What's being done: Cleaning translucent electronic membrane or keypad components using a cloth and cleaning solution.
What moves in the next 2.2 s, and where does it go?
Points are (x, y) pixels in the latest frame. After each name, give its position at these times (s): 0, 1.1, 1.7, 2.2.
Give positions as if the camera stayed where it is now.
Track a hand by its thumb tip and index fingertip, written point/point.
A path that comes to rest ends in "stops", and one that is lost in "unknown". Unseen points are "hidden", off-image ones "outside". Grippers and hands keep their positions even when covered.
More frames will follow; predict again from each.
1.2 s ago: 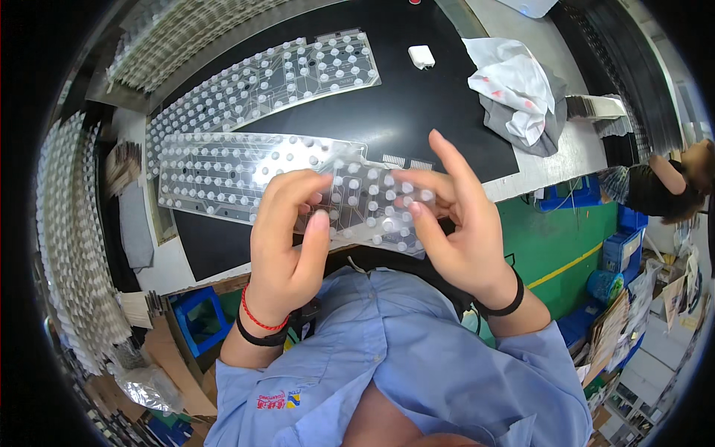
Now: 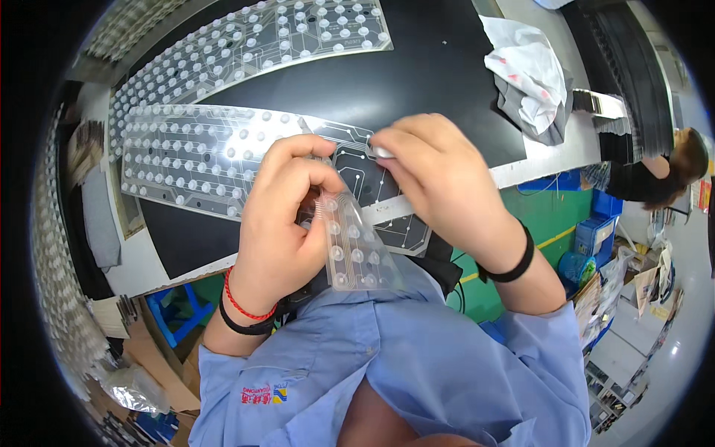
translucent keyboard membrane with white domes: (246, 156) (263, 154) stops
small white folded cleaning pad: (382, 152) (428, 156) (486, 180) (466, 171)
right hand: (395, 166)/(386, 143) (440, 170)/(429, 149) (486, 190)/(484, 170) (469, 186)/(467, 164)

